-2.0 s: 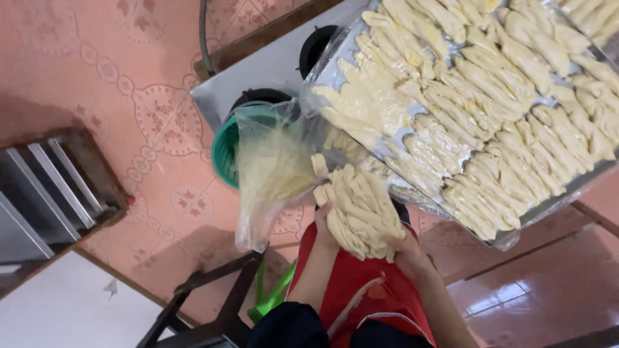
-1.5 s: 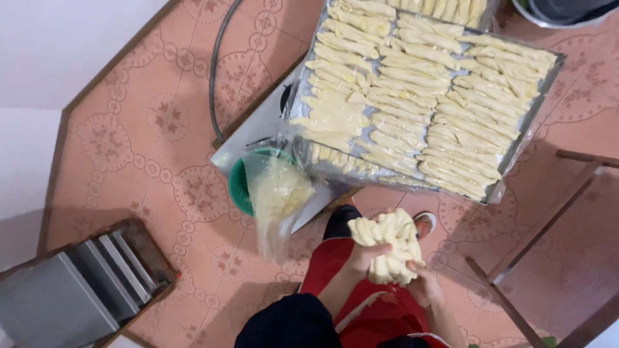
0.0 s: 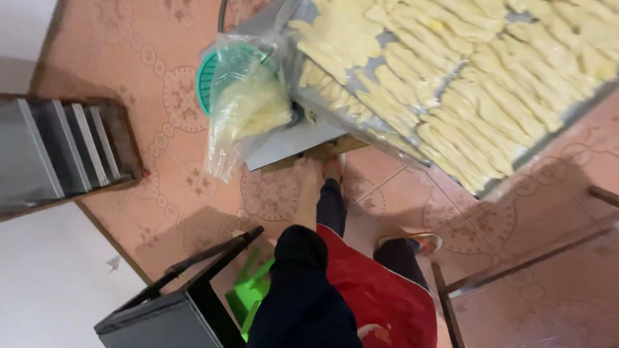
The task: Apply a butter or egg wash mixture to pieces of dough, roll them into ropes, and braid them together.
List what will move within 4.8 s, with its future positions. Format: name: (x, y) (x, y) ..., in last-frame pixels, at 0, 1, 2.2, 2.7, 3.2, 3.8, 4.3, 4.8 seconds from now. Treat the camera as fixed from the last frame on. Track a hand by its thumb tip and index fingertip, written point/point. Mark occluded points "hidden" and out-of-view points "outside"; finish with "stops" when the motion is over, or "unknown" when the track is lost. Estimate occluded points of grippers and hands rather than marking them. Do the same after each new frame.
long dough strip: hidden (334, 96) (375, 24) (395, 29) (414, 58) (420, 50) (410, 63) hidden
left hand: (315, 153)/(313, 152) (310, 67)/(312, 64) (370, 26)/(368, 16) (374, 28)/outside (388, 59)/(392, 25) (385, 26)/(395, 17) (377, 62)/(379, 25) (335, 172)/(337, 163)
right hand: (530, 311)/(572, 311) (349, 124)/(348, 123) (382, 7)/outside (412, 42)/(407, 31) (440, 78)/(442, 65) (448, 73)/(454, 65) (475, 134)/(480, 123) outside

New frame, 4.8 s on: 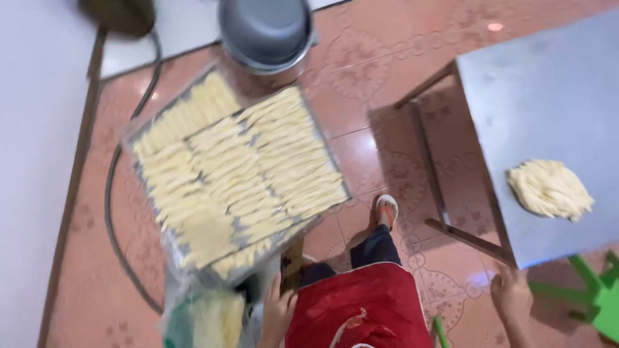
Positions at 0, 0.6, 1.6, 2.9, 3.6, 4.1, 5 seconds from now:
small bunch of dough strips: hidden hidden hidden (533, 197) (492, 200) (404, 224) (265, 217)
left hand: (295, 289)/(290, 283) (478, 212)/(488, 201) (501, 215)/(510, 198) (540, 218)/(538, 211) (498, 208)/(494, 199) (409, 234)/(405, 226) (255, 228)/(250, 225)
right hand: (501, 269)/(500, 259) (525, 220)/(530, 211) (519, 217)/(531, 208) (544, 212)/(531, 207) (552, 207)/(527, 195) (416, 237)/(407, 229) (277, 200)/(269, 193)

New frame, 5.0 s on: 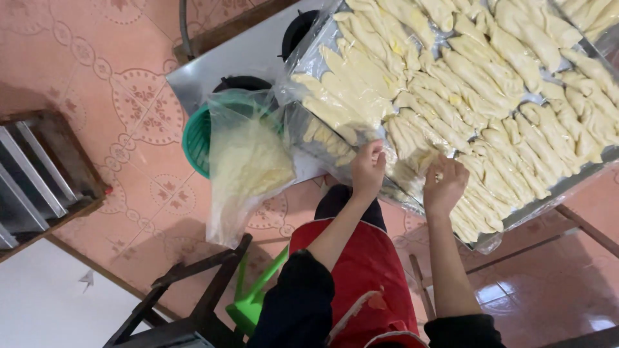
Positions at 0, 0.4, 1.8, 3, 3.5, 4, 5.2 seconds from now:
small bunch of dough strips: (406, 159) (408, 155) (394, 154) (376, 134) (375, 130) (378, 142) (436, 178)
left hand: (385, 152)/(381, 140) (389, 143)/(390, 138) (349, 122)/(348, 123) (355, 67)/(362, 60) (381, 137)/(377, 124) (339, 147)/(336, 141) (404, 172)/(417, 151)
right hand: (434, 164)/(442, 151) (420, 160)/(422, 158) (561, 224)/(550, 216) (397, 102)/(399, 94) (376, 142)/(377, 130) (400, 145)/(405, 139) (459, 174)/(478, 164)

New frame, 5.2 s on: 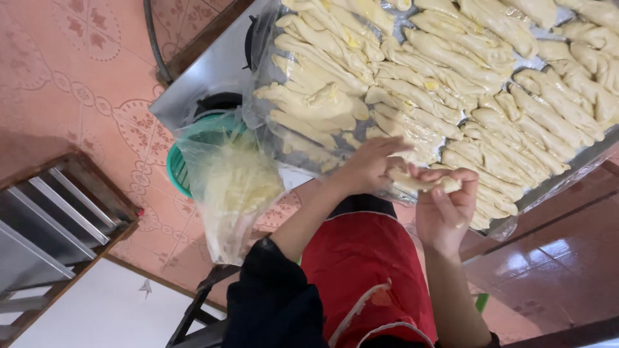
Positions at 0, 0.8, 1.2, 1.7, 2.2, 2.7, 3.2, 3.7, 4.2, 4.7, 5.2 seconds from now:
left hand: (392, 173)/(403, 148) (315, 111)/(310, 96) (319, 127)/(320, 105) (285, 60)/(286, 47) (359, 123)/(345, 85) (420, 235)/(429, 219) (522, 326)/(505, 324) (516, 330)/(515, 330) outside/(581, 347) outside outside
right hand: (443, 178)/(463, 166) (431, 141)/(425, 130) (354, 136)/(355, 129) (349, 100)/(349, 89) (427, 221)/(431, 213) (512, 336)/(520, 347) outside outside outside outside outside

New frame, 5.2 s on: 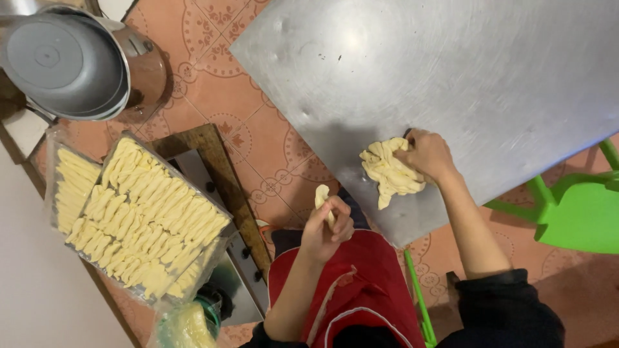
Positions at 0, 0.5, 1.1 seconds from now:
large clump of dough strips: (392, 168) (418, 165) (465, 203)
short dough strip: (323, 201) (325, 203) (426, 172)
left hand: (326, 204)/(343, 215) (339, 213)/(354, 219) (452, 188)/(451, 181)
right hand: (397, 153)/(408, 139) (470, 165)/(468, 143) (508, 229)/(503, 210)

